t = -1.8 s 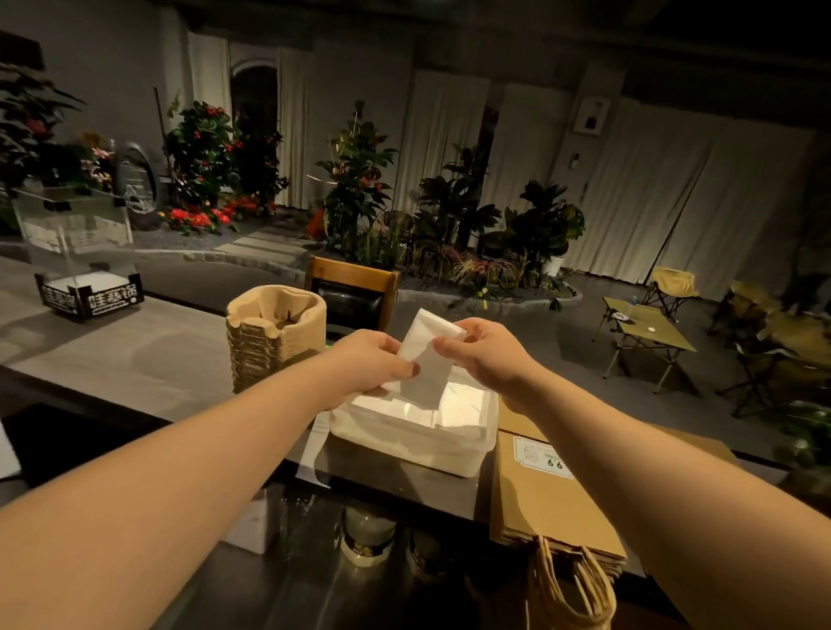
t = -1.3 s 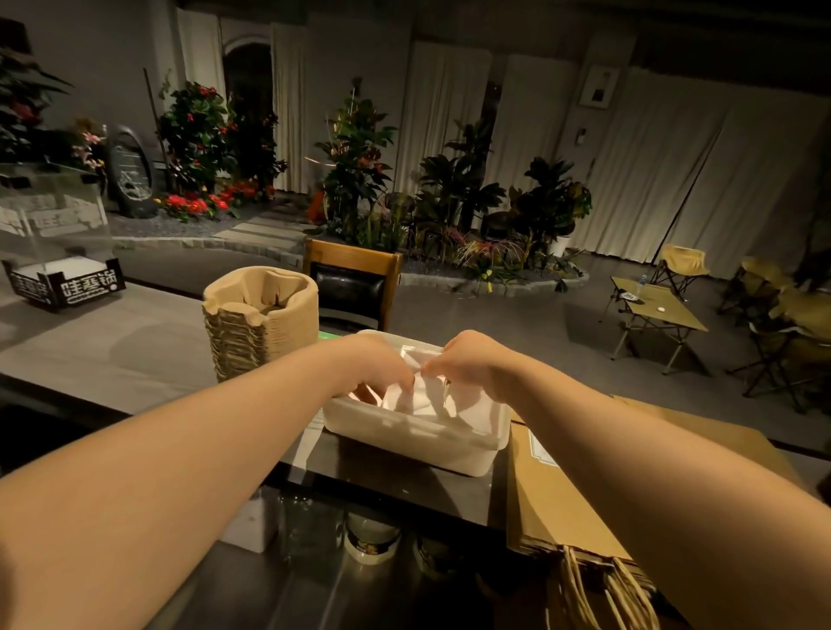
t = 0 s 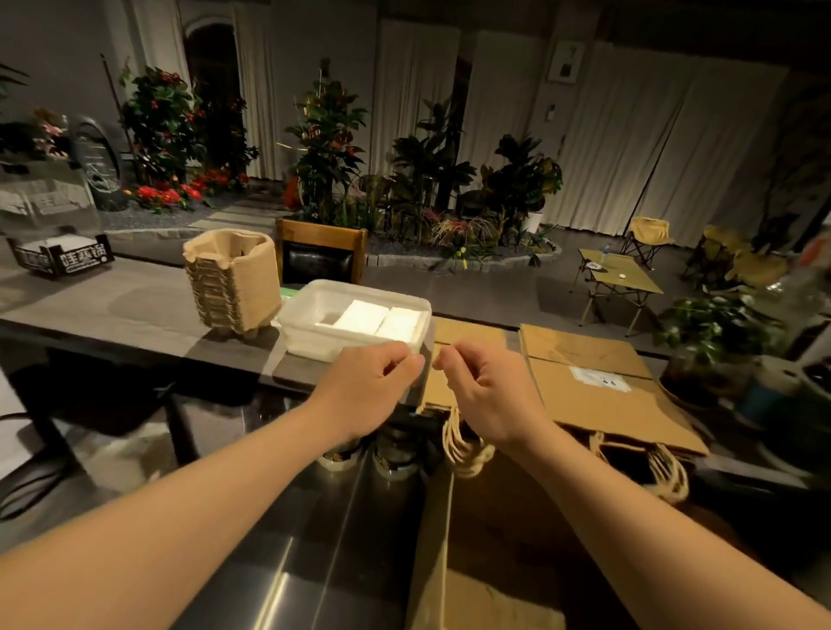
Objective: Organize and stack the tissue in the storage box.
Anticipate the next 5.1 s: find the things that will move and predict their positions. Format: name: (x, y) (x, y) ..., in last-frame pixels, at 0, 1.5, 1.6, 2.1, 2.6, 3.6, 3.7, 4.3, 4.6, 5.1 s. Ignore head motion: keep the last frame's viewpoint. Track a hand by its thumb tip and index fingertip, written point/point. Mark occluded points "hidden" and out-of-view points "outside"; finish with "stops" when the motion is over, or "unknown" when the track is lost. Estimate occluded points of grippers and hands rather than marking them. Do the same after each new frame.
left hand: (417, 348)/(410, 379) outside outside outside outside outside outside outside outside outside
right hand: (439, 340)/(431, 364) outside outside outside outside outside outside outside outside outside

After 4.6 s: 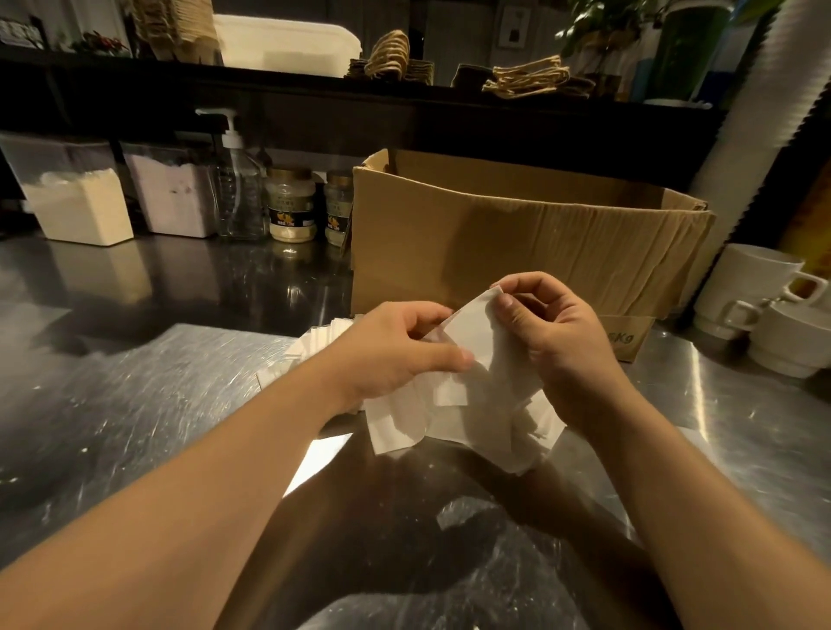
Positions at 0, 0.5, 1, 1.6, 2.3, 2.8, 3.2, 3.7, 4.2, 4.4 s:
small bunch of white tissues: (478, 351) (482, 336) (453, 306) (453, 331) (453, 355) (448, 368) (435, 368) (420, 382) (436, 374) (428, 359)
left hand: (472, 339)/(475, 327) (464, 332)/(460, 336) (442, 289)/(433, 292) (456, 296)/(458, 284) (428, 288)/(466, 312) (474, 348)/(491, 339) (451, 348)/(477, 340) (455, 357)/(478, 350) (464, 365)/(478, 349) (455, 340)/(474, 334)
right hand: (497, 294)/(493, 290) (519, 281)/(512, 277) (501, 296)/(485, 297) (486, 308)/(470, 311) (476, 318)/(474, 324) (474, 312)/(466, 317) (463, 314)/(461, 300) (441, 336)/(449, 327) (461, 325)/(457, 310) (476, 314)/(466, 296)

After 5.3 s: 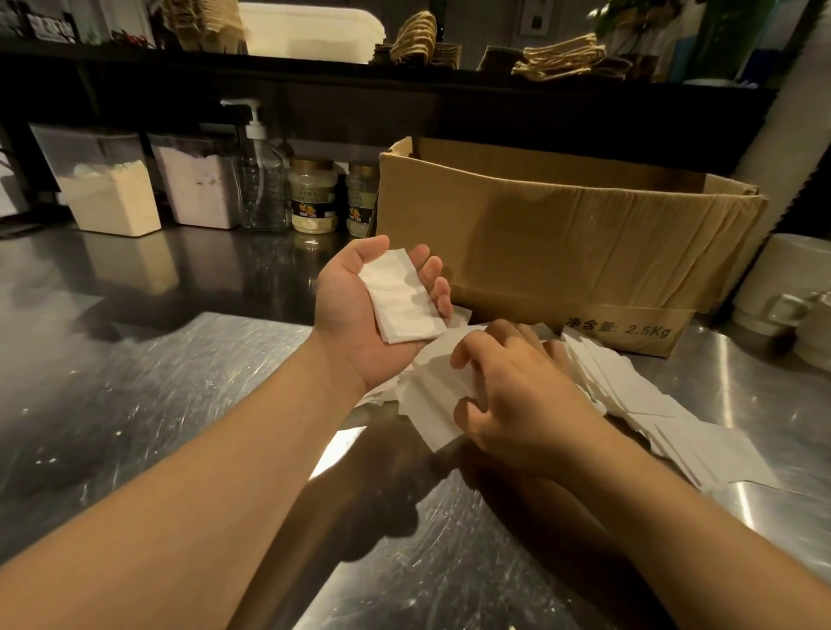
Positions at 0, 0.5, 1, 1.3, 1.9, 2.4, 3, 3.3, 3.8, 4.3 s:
small bunch of white tissues: (401, 297) (394, 293) (429, 331) (433, 381) (441, 365) (440, 341) (448, 345) (453, 360) (448, 344) (395, 294)
white tissue sheet: (439, 387) (476, 368) (478, 364) (465, 377) (504, 341) (474, 336) (452, 345) (456, 362) (451, 345) (396, 294)
left hand: (398, 245)/(439, 249) (394, 247)/(433, 251) (466, 288)/(484, 310) (490, 293)/(530, 349) (486, 294)/(505, 333) (436, 253)/(491, 292) (469, 294)/(493, 307) (483, 316)/(504, 318) (462, 296)/(487, 308) (411, 242)/(439, 258)
right hand: (443, 401)/(442, 354) (485, 336)/(481, 330) (509, 326)/(494, 331) (495, 345)/(481, 324) (511, 318)/(508, 315) (500, 314)/(490, 318) (470, 321)/(508, 265) (444, 430)/(471, 266) (441, 404)/(470, 322) (457, 349)/(466, 310)

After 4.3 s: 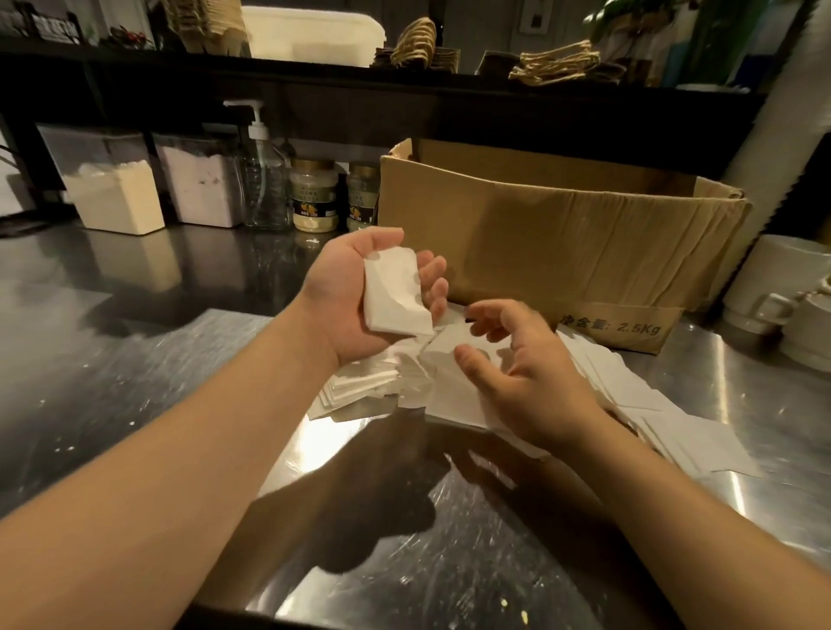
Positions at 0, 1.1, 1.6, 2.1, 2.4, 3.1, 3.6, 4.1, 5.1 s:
small bunch of white tissues: (395, 292) (354, 274) (363, 286) (367, 291) (366, 290) (369, 293) (390, 313) (402, 345) (404, 333)
white tissue sheet: hidden (377, 377) (427, 378) (423, 387) (423, 387) (424, 370) (418, 350) (430, 346) (433, 328)
left hand: (410, 243)/(437, 257) (347, 215)/(387, 228) (357, 225)/(396, 238) (366, 234)/(404, 246) (363, 232)/(402, 245) (368, 238)/(408, 251) (414, 262)/(445, 288) (442, 275)/(479, 309) (412, 252)/(472, 299)
right hand: (454, 345)/(463, 308) (408, 375)/(382, 372) (428, 343)/(421, 341) (417, 368)/(410, 344) (435, 393)/(412, 355) (450, 333)/(449, 333) (462, 298)/(449, 292) (455, 299)/(456, 273) (471, 295)/(470, 292)

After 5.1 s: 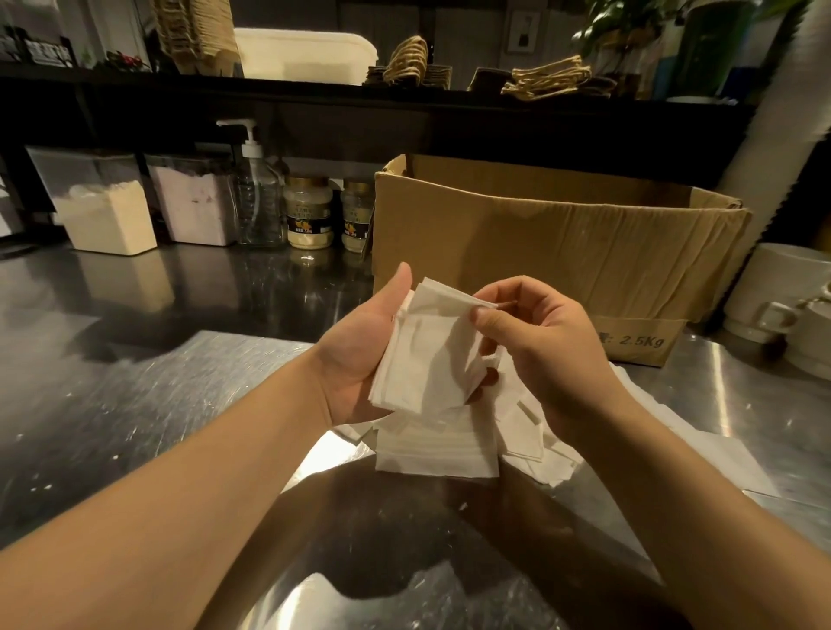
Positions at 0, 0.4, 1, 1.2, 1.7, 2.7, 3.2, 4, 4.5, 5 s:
small bunch of white tissues: (403, 353) (410, 360) (405, 367) (402, 368) (404, 381) (414, 377) (415, 356) (411, 355) (415, 363) (408, 358)
white tissue sheet: (434, 348) (495, 377) (433, 363) (425, 366) (444, 341) (422, 376) (417, 360) (414, 357) (417, 365) (409, 359)
left hand: (409, 269)/(472, 316) (426, 287)/(466, 320) (449, 315)/(474, 328) (443, 319)/(476, 326) (431, 298)/(470, 333) (446, 315)/(480, 336) (428, 297)/(466, 319) (431, 291)/(467, 317) (439, 311)/(471, 330) (436, 314)/(475, 322)
right hand: (472, 312)/(471, 309) (474, 318)/(470, 317) (471, 313)/(467, 315) (496, 328)/(457, 314) (482, 309)/(474, 310) (444, 380)/(434, 333) (445, 355)/(449, 340) (404, 414)/(417, 388) (387, 420)/(433, 386) (398, 405)/(420, 364)

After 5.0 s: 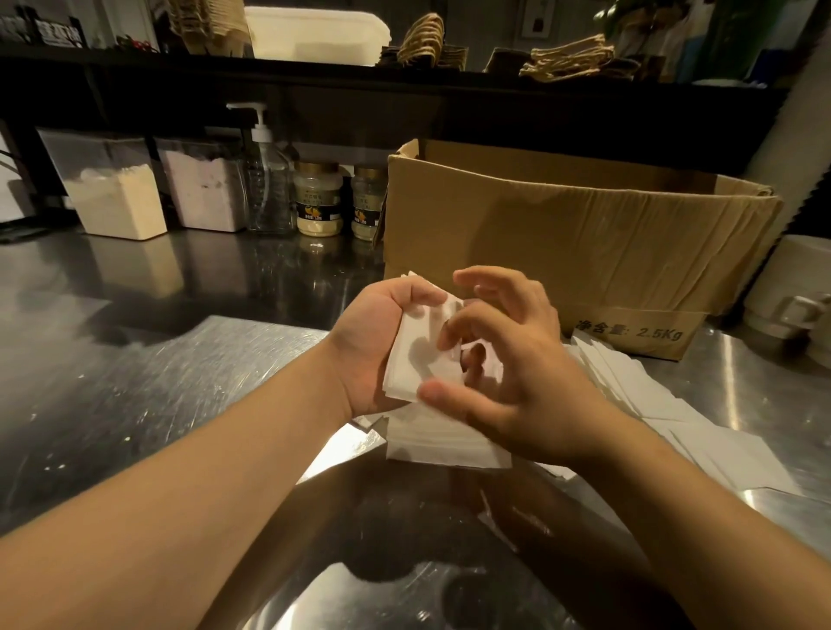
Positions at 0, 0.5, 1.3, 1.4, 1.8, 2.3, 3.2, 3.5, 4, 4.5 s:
small bunch of white tissues: (421, 344) (389, 314) (387, 314) (387, 315) (396, 317) (421, 377) (430, 360) (423, 343) (390, 307) (390, 308)
white tissue sheet: (422, 346) (389, 313) (387, 312) (387, 313) hidden hidden hidden hidden hidden hidden
white tissue sheet: hidden (424, 402) (430, 395) (430, 391) (435, 379) (448, 376) (434, 361) (427, 346) (392, 304) (392, 306)
left hand: (450, 301)/(490, 309) (398, 258)/(431, 270) (392, 258)/(424, 270) (392, 258)/(423, 272) (428, 283)/(453, 293) (470, 298)/(506, 337) (464, 321)/(485, 307) (451, 296)/(488, 307) (385, 241)/(423, 268) (387, 243)/(422, 268)
right hand: (411, 392)/(434, 351) (417, 415)/(426, 386) (440, 383)/(423, 377) (443, 375)/(433, 371) (468, 338)/(446, 320) (475, 322)/(485, 297) (416, 420)/(438, 262) (447, 339)/(465, 256) (430, 388)/(438, 376) (451, 400)/(427, 375)

